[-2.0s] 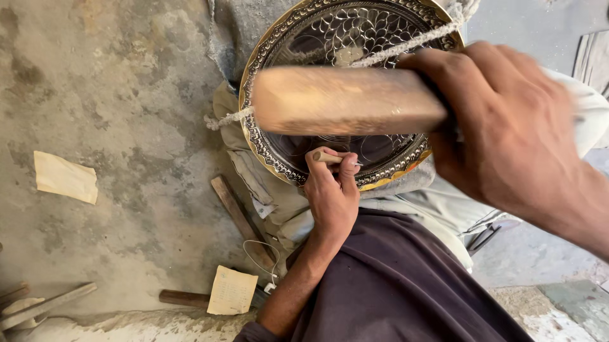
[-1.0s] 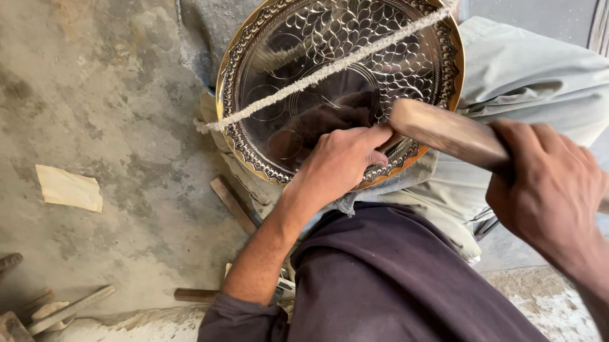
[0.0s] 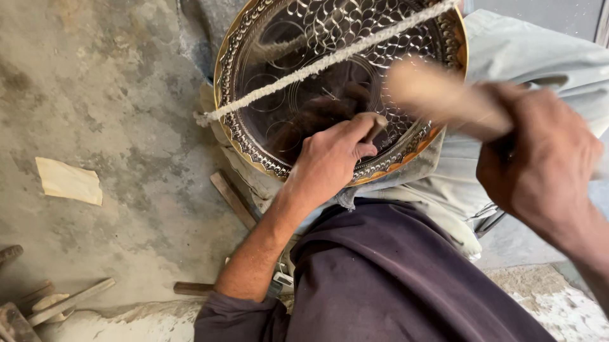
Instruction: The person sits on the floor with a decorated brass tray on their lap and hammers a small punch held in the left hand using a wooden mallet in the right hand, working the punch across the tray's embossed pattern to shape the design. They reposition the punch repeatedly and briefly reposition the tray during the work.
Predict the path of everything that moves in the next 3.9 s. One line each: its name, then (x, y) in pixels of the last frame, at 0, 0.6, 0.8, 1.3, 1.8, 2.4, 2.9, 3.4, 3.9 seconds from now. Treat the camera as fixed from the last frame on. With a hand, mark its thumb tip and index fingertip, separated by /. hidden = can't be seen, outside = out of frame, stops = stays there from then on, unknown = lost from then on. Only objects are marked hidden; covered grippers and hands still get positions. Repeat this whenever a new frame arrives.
long wooden mallet: (485, 116) (475, 117) (518, 86) (377, 105) (315, 102) (436, 90) (489, 145) (383, 112) (342, 113)
small engraving punch: (376, 128) (346, 134) (360, 133) (310, 146) (298, 158) (325, 128) (387, 130) (321, 145) (319, 159)
left hand: (373, 146)/(377, 119) (354, 146)/(347, 121) (353, 150)/(359, 122) (327, 151)/(312, 147) (320, 154)/(307, 159) (343, 136)/(329, 125) (364, 140)/(383, 118) (333, 143)/(318, 145) (332, 141)/(319, 145)
right hand: (498, 134)/(488, 93) (510, 132)/(486, 87) (467, 146)/(468, 106) (416, 114)/(381, 82) (349, 117)/(304, 73) (475, 110)/(444, 58) (479, 153)/(491, 121) (419, 110)/(390, 77) (375, 93)/(334, 55)

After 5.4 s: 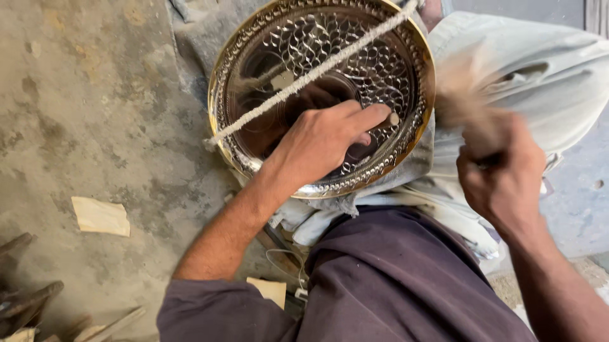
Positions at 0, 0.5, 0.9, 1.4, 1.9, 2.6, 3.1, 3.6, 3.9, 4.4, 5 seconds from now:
long wooden mallet: (481, 131) (443, 101) (450, 133) (514, 165) (474, 190) (456, 100) (413, 107) (479, 105) (463, 179) (483, 117) (378, 114)
small engraving punch: (389, 121) (326, 142) (367, 135) (419, 126) (414, 139) (334, 125) (314, 137) (366, 121) (401, 140) (359, 127) (305, 146)
left hand: (364, 131)/(387, 112) (343, 142)/(328, 137) (348, 148)/(333, 145) (394, 135)/(416, 119) (383, 136)/(409, 132) (344, 134)/(337, 114) (333, 138)/(320, 133) (365, 134)/(368, 106) (372, 136)/(400, 131) (346, 140)/(356, 120) (321, 143)/(309, 143)
right hand: (468, 146)/(498, 112) (468, 101)/(462, 77) (470, 119)/(482, 91) (489, 176)/(518, 145) (464, 202)/(489, 177) (458, 127)/(457, 80) (462, 105)/(440, 77) (499, 133)/(501, 95) (470, 188)/(483, 163) (460, 143)/(472, 116) (422, 107)/(400, 83)

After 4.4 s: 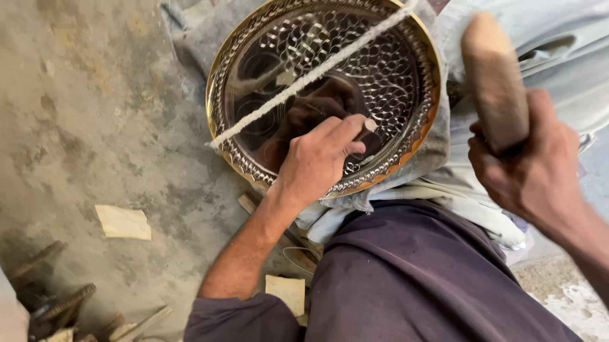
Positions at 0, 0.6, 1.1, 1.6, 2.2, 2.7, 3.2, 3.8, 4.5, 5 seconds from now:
long wooden mallet: (501, 109) (386, 114) (442, 92) (476, 162) (456, 112) (365, 104) (420, 75) (493, 140) (447, 106) (348, 93)
small engraving punch: (366, 128) (312, 150) (349, 126) (409, 129) (363, 124) (314, 148) (325, 135) (395, 126) (362, 127) (309, 146)
left hand: (354, 142)/(363, 122) (328, 146)/(317, 147) (360, 132)/(349, 117) (381, 127)/(401, 118) (359, 138)/(362, 118) (333, 148)/(319, 147) (341, 138)/(328, 133) (370, 132)/(390, 121) (358, 139)/(356, 120) (328, 144)/(319, 147)
right hand: (478, 139)/(490, 109) (432, 105)/(407, 81) (478, 106)/(466, 66) (479, 171)/(490, 144) (477, 130)/(487, 86) (418, 106)/(386, 80) (474, 77)/(435, 47) (483, 155)/(494, 130) (475, 117)/(468, 78) (397, 90)/(367, 71)

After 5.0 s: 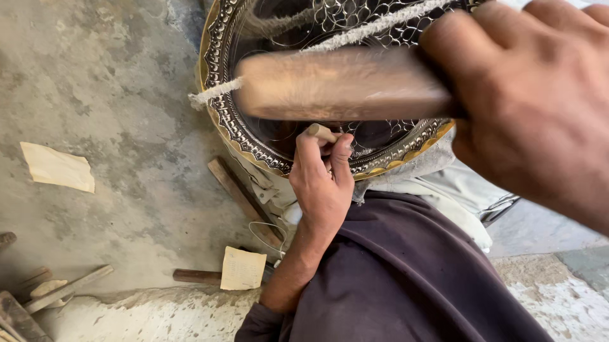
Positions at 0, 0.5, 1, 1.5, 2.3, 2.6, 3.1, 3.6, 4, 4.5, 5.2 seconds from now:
long wooden mallet: (404, 84) (447, 43) (514, 110) (577, 99) (435, 78) (392, 33) (475, 45) (523, 157) (506, 195) outside outside
small engraving punch: (324, 134) (332, 124) (395, 115) (407, 122) (329, 129) (322, 131) (359, 115) (425, 127) (445, 161) (358, 146) (339, 168)
left hand: (349, 137)/(335, 138) (357, 127)/(343, 129) (392, 129)/(394, 101) (399, 135)/(407, 113) (350, 127)/(333, 131) (349, 130)/(333, 134) (380, 126)/(362, 117) (399, 130)/(428, 118) (417, 158)/(450, 150) (381, 156)/(364, 138) (366, 169)/(346, 167)
right hand: (469, 93)/(442, 61) (504, 59)/(468, 18) (542, 121)/(531, 82) (522, 152)/(542, 121) (500, 59)/(472, 38) (477, 43)/(448, 19) (534, 48)/(506, 5) (532, 171)/(543, 134) (506, 208)/(529, 184) (570, 192)/outside (474, 152)/(448, 74)

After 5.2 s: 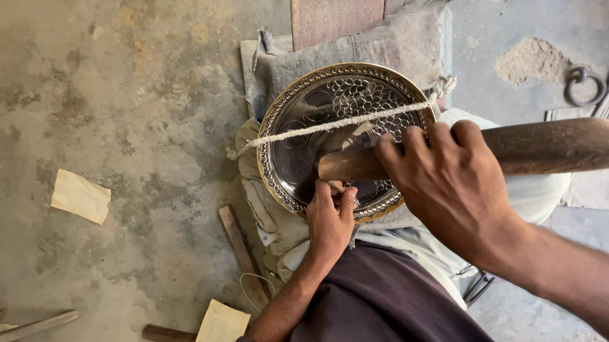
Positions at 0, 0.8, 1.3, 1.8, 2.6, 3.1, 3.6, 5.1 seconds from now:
long wooden mallet: (466, 154) (502, 164) (494, 232) (513, 248) (497, 190) (497, 211) (479, 240) (431, 272)
small engraving punch: (338, 187) (360, 179) (401, 190) (396, 177) (392, 177) (399, 182) (402, 188) (385, 219)
left hand: (354, 188)/(342, 188) (375, 188)/(364, 181) (393, 195)/(401, 185) (403, 189)/(398, 177) (393, 188)/(394, 175) (389, 190)/(400, 179) (382, 188)/(402, 187) (364, 202)/(382, 212)
right hand: (404, 162)/(391, 128) (463, 159)/(453, 136) (490, 233)/(492, 196) (489, 256)/(523, 230) (498, 197)/(501, 165) (482, 219)/(504, 184) (459, 248)/(493, 219) (422, 284)/(446, 255)

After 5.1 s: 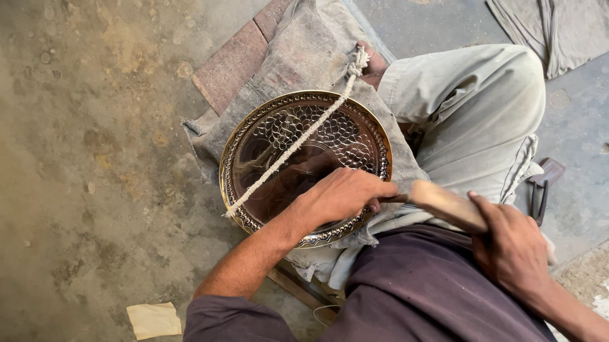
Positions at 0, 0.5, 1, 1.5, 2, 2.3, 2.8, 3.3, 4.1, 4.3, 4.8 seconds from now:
round decorated brass tray: (305, 168) (305, 168) (305, 168) (305, 168) (329, 170) (346, 160) (316, 147) stops
long wooden mallet: (478, 219) (508, 158) (519, 143) (564, 161) (580, 162) (563, 151) (466, 115) (367, 132) (370, 126) (342, 142) (394, 112)
small engraving punch: (396, 199) (290, 192) (362, 166) (316, 263) (313, 256) (314, 255) (323, 210) (322, 202) (326, 209) (320, 209) (329, 191)
left hand: (368, 195)/(389, 195) (313, 189)/(304, 185) (383, 176)/(352, 168) (330, 254)/(300, 260) (320, 240)/(310, 240) (330, 253)/(316, 248) (346, 205)/(330, 206) (339, 200)/(324, 201) (338, 200)/(323, 205) (338, 199)/(326, 206) (344, 191)/(331, 194)
right hand: (478, 234)/(480, 195) (485, 171)/(507, 149) (497, 154)/(517, 135) (542, 170)/(555, 145) (564, 173)/(563, 150) (540, 161)/(544, 141) (464, 144)/(451, 97) (359, 142)/(332, 132) (345, 164)/(320, 147) (324, 157)/(287, 148) (374, 117)/(344, 112)

